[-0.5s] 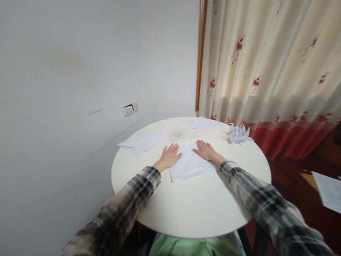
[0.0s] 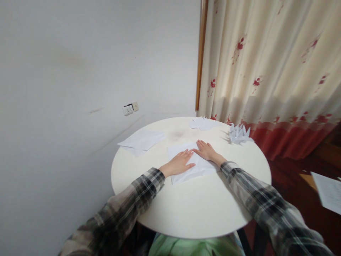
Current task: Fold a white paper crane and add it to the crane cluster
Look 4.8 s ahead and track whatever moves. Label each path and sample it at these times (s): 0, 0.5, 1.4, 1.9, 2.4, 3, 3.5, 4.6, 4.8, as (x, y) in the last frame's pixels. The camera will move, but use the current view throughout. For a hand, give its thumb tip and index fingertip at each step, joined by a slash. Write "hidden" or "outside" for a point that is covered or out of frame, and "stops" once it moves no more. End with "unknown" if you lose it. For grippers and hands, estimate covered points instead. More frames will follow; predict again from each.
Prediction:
creased white paper square: (191, 161) (191, 158) (191, 153) (190, 154) (187, 155) (188, 156) (188, 156) (190, 158) (192, 159)
left hand: (195, 166)/(194, 153) (193, 179)/(194, 162) (194, 170)/(191, 155) (194, 171)/(188, 153) (191, 171)/(191, 157) (191, 167)/(193, 165) (191, 168)/(194, 163) (195, 161)/(195, 152) (197, 165)/(196, 158)

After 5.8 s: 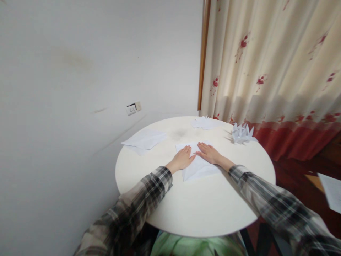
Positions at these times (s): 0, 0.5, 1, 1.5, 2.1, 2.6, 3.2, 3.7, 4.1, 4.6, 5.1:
left hand: (195, 156)/(191, 149) (190, 154)/(184, 147) (190, 154)/(185, 146) (192, 152)/(192, 152) (188, 151)/(185, 150) (185, 149)/(184, 145) (193, 151)/(193, 145) (191, 153)/(186, 145) (186, 151)/(181, 145) (189, 153)/(188, 144) (192, 155)/(187, 148)
right hand: (196, 152)/(197, 146) (198, 152)/(200, 145) (201, 149)/(205, 141) (196, 150)/(194, 151) (201, 146)/(202, 148) (202, 147)/(202, 141) (194, 150)/(192, 144) (198, 149)/(203, 141) (200, 148)/(207, 141) stops

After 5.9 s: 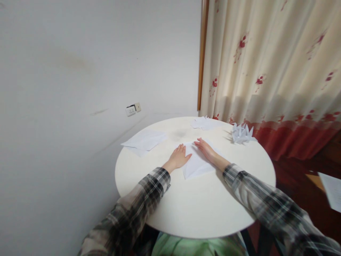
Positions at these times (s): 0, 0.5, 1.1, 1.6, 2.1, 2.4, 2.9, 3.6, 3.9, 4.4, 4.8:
creased white paper square: (198, 158) (197, 158) (197, 158) (198, 158) (198, 158) (199, 158) (199, 158) (197, 158) (197, 158) (198, 155) (191, 147)
left hand: (191, 154)/(185, 147) (188, 156)/(199, 152) (194, 158)/(201, 158) (190, 167)/(197, 168) (192, 176)/(197, 171) (191, 179)/(197, 170) (190, 182)/(197, 170) (192, 174)/(196, 170) (191, 178)/(195, 170) (186, 172)/(190, 167) (177, 151)/(178, 152)
right hand: (199, 138)/(195, 140) (209, 136)/(206, 138) (207, 137)/(205, 140) (208, 137)/(205, 139) (208, 138)/(205, 139) (208, 138)/(206, 139) (208, 139)/(206, 139) (202, 144)/(199, 142) (208, 143)/(204, 142) (220, 139)/(216, 140) (225, 137)/(222, 139)

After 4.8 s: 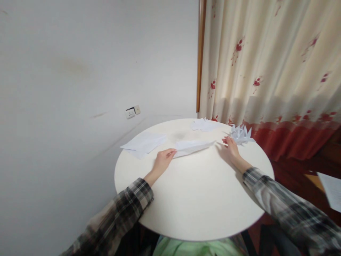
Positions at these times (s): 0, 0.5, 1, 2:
creased white paper square: (190, 147) (161, 131) (145, 139) (142, 143)
left hand: (175, 152)/(176, 153) (144, 144)/(144, 144) (128, 146)/(128, 145) (162, 146)/(166, 139)
right hand: (227, 137)/(223, 139) (226, 138)/(223, 140) (220, 141)/(219, 139) (232, 141)/(229, 138)

